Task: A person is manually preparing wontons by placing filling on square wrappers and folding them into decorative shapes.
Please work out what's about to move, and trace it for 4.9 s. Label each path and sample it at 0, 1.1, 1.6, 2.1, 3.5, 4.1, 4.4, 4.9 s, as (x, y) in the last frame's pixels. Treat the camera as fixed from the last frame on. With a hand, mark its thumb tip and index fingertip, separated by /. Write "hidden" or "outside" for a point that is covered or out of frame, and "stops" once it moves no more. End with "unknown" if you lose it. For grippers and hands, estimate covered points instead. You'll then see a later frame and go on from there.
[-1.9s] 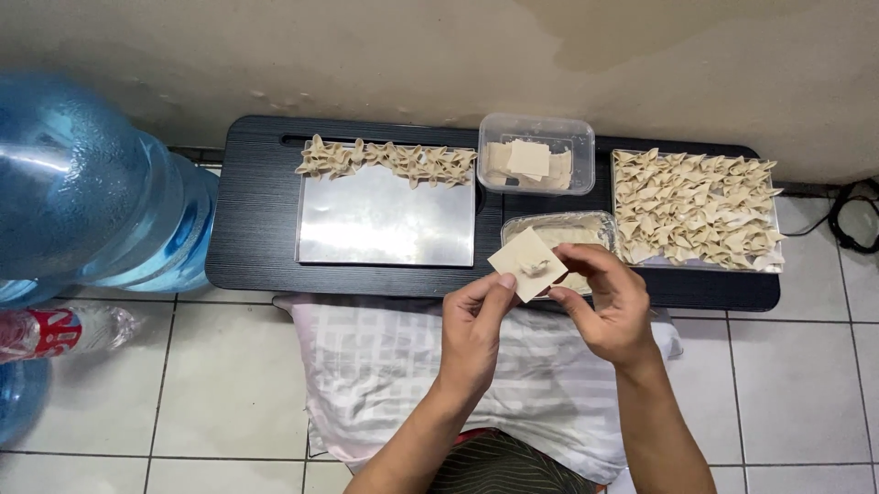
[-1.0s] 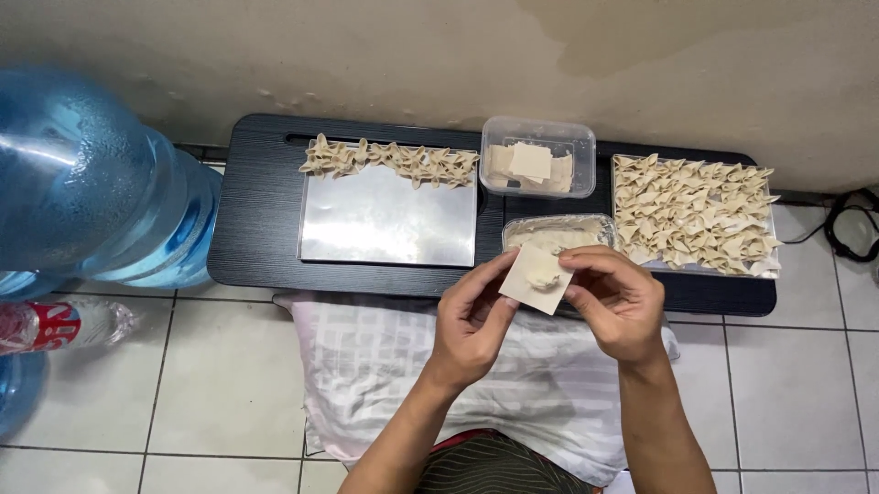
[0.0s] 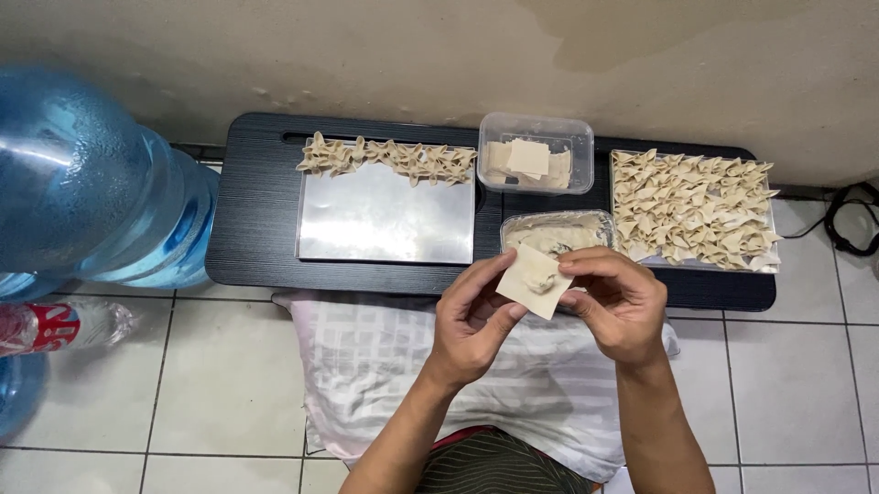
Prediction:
left hand: (521, 304)/(508, 252) (513, 291)/(491, 249) (515, 290)/(499, 268) (513, 292)/(495, 269) (512, 293)/(506, 267) (517, 299)/(483, 254) (517, 299)/(485, 258) (516, 300)/(487, 261)
right hand: (560, 293)/(567, 270) (548, 287)/(555, 269) (544, 287)/(551, 269) (545, 291)/(552, 271) (542, 295)/(553, 280) (535, 301)/(562, 264) (533, 298)/(556, 272) (531, 299)/(552, 283)

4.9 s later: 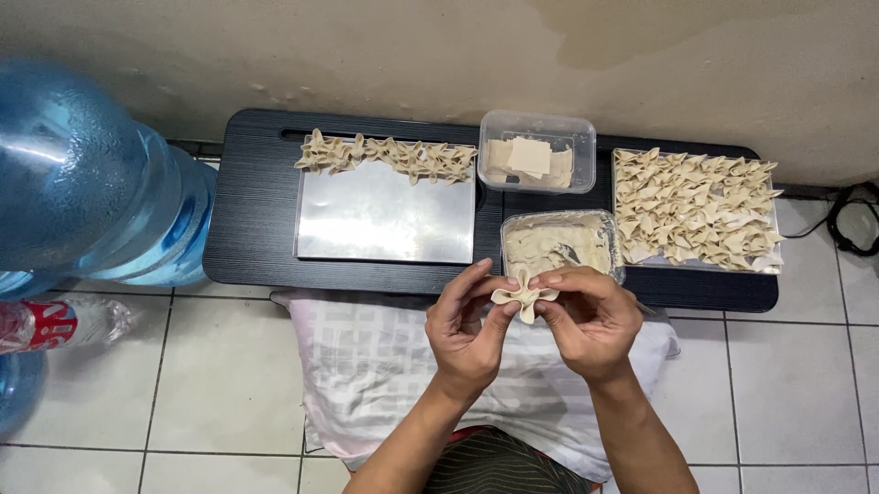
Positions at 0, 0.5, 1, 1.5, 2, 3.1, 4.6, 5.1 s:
square wonton wrapper with filling, folded into a flower shape: (525, 295) (522, 294) (528, 298) (525, 299) (526, 299) (525, 290) (531, 249) (533, 252)
metal fork: (570, 255) (570, 255) (570, 255) (570, 255) (570, 255) (570, 255) (637, 273) (657, 263)
left hand: (516, 301)/(487, 262) (512, 300)/(487, 261) (520, 305)/(492, 264) (516, 303)/(493, 263) (520, 303)/(497, 264) (526, 304)/(514, 264) (521, 256)/(518, 250) (522, 258)/(520, 252)
right hand: (532, 301)/(553, 284) (542, 296)/(553, 283) (539, 300)/(561, 291) (537, 302)/(564, 280) (533, 300)/(560, 284) (534, 296)/(564, 282) (664, 286)/(652, 280) (677, 268)/(671, 261)

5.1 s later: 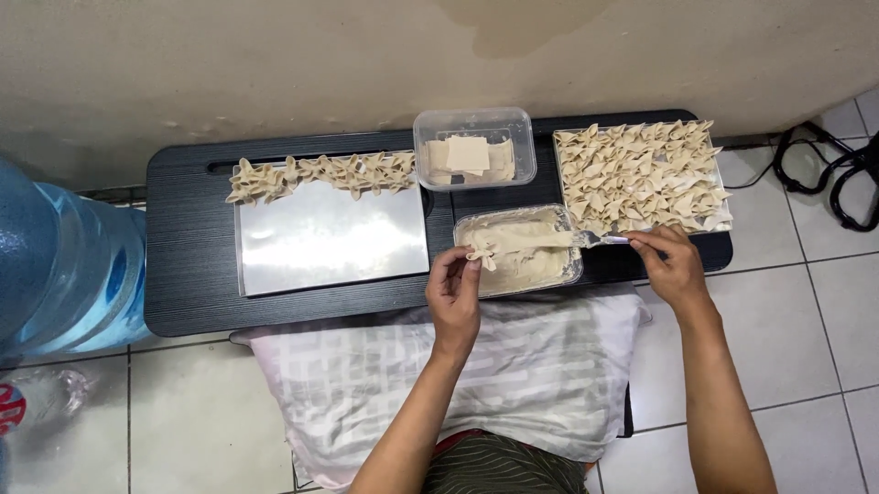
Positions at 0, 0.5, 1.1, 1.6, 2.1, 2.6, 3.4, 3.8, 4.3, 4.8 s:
square wonton wrapper with filling, folded into a flower shape: (483, 252) (482, 252) (482, 253) (483, 254) (486, 256) (487, 258) (483, 254) (479, 263) (473, 302) (469, 321)
metal fork: (611, 240) (611, 239) (617, 237) (633, 238) (614, 237) (627, 228) (650, 232) (635, 255) (608, 311) (596, 323)
left hand: (473, 261)/(470, 255) (473, 261)/(469, 256) (472, 261)/(469, 256) (473, 264)/(470, 255) (477, 265)/(474, 256) (478, 266)/(476, 257) (474, 265)/(471, 256) (467, 271)/(465, 260) (463, 314)/(457, 300) (458, 333)/(459, 315)
right hand: (632, 242)/(624, 235) (629, 239)/(622, 234) (640, 238)/(633, 232) (656, 248)/(655, 232) (642, 233)/(649, 242) (655, 221)/(657, 224) (699, 221)/(706, 234) (681, 260)/(688, 272) (670, 286)/(652, 294) (663, 305)/(645, 308)

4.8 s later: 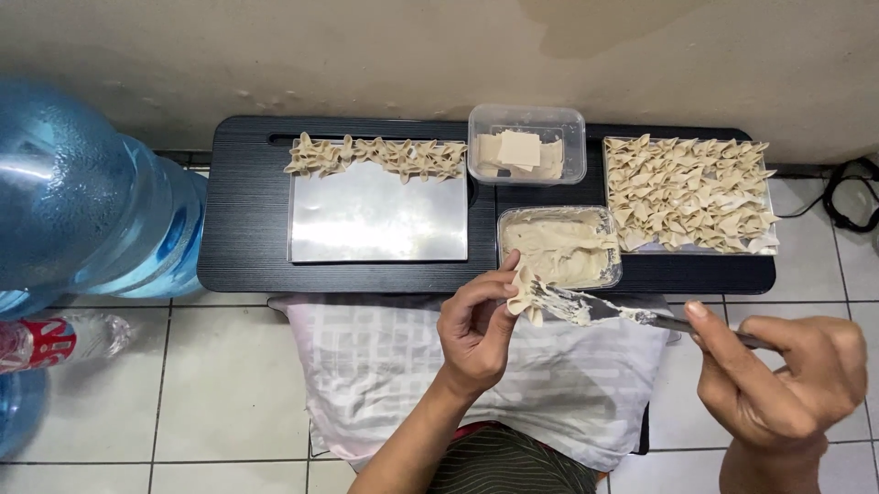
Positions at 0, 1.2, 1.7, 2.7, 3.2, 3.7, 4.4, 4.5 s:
square wonton wrapper with filling, folded into a flower shape: (525, 296) (519, 299) (519, 301) (513, 292) (509, 282) (537, 294) (534, 302) (535, 303)
metal fork: (646, 317) (635, 324) (638, 324) (677, 279) (617, 271) (633, 270) stops
left hand: (513, 307)/(514, 291) (507, 304)/(508, 291) (507, 308)/(509, 293) (496, 298)/(498, 282) (494, 290)/(496, 276) (518, 292)/(517, 285) (530, 301)/(531, 293) (521, 299)/(522, 293)
right hand: (717, 306)/(699, 307) (715, 306)/(701, 318) (717, 310)/(707, 316) (727, 294)/(741, 273) (644, 277)/(644, 263) (546, 312)/(576, 275) (542, 304)/(545, 297) (543, 305)/(544, 296)

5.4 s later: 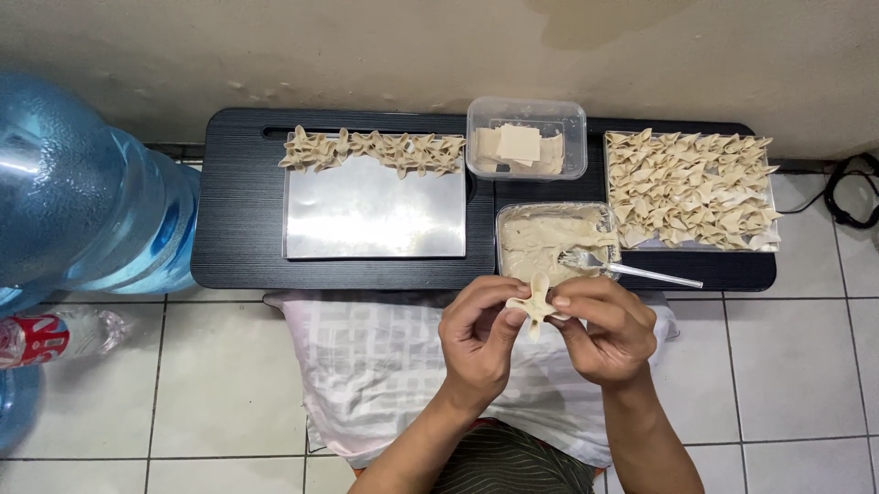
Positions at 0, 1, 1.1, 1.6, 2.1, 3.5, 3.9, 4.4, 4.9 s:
square wonton wrapper with filling, folded into a flower shape: (536, 307) (550, 320) (550, 321) (546, 327) (540, 328) (385, 176) (358, 142) (337, 132) (328, 135)
left hand: (519, 307)/(527, 295) (536, 327)/(540, 308) (535, 327)/(538, 308) (530, 331)/(537, 312) (526, 329)/(534, 312) (416, 271)/(425, 270) (387, 264)/(398, 266) (374, 258)/(387, 260) (381, 262)/(392, 265)
right hand: (550, 309)/(554, 304) (561, 329)/(576, 311) (560, 332)/(575, 311) (557, 336)/(557, 314) (553, 334)/(553, 317) (394, 168)/(394, 165) (366, 137)/(362, 140) (345, 127)/(346, 119) (335, 132)/(345, 132)

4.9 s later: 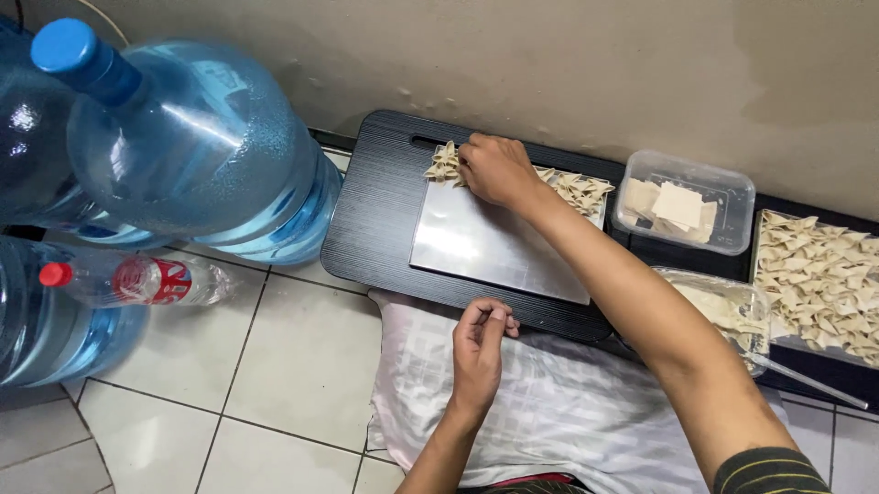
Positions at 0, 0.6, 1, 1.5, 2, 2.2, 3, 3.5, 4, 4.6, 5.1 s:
square wonton wrapper with filling, folded into a flower shape: (456, 165) (454, 171) (446, 171) (445, 171) (485, 181) (471, 182) (457, 181) stops
left hand: (500, 310)/(510, 316) (493, 305)/(504, 308) (495, 310)/(505, 312) (496, 312)/(505, 314) (493, 298)/(499, 300) (472, 245)/(470, 240) (468, 210)/(458, 194) (463, 216)/(455, 202) (454, 213)/(451, 192) stops
right hand: (465, 164)/(472, 165) (461, 178)/(460, 170) (456, 174)/(456, 173) (457, 172)/(458, 173) (492, 179)/(492, 172) (483, 195)/(477, 184) (471, 190)/(467, 195) (482, 180)/(476, 176) (476, 199)/(471, 195) (471, 207)/(460, 191) (471, 212)/(456, 196)

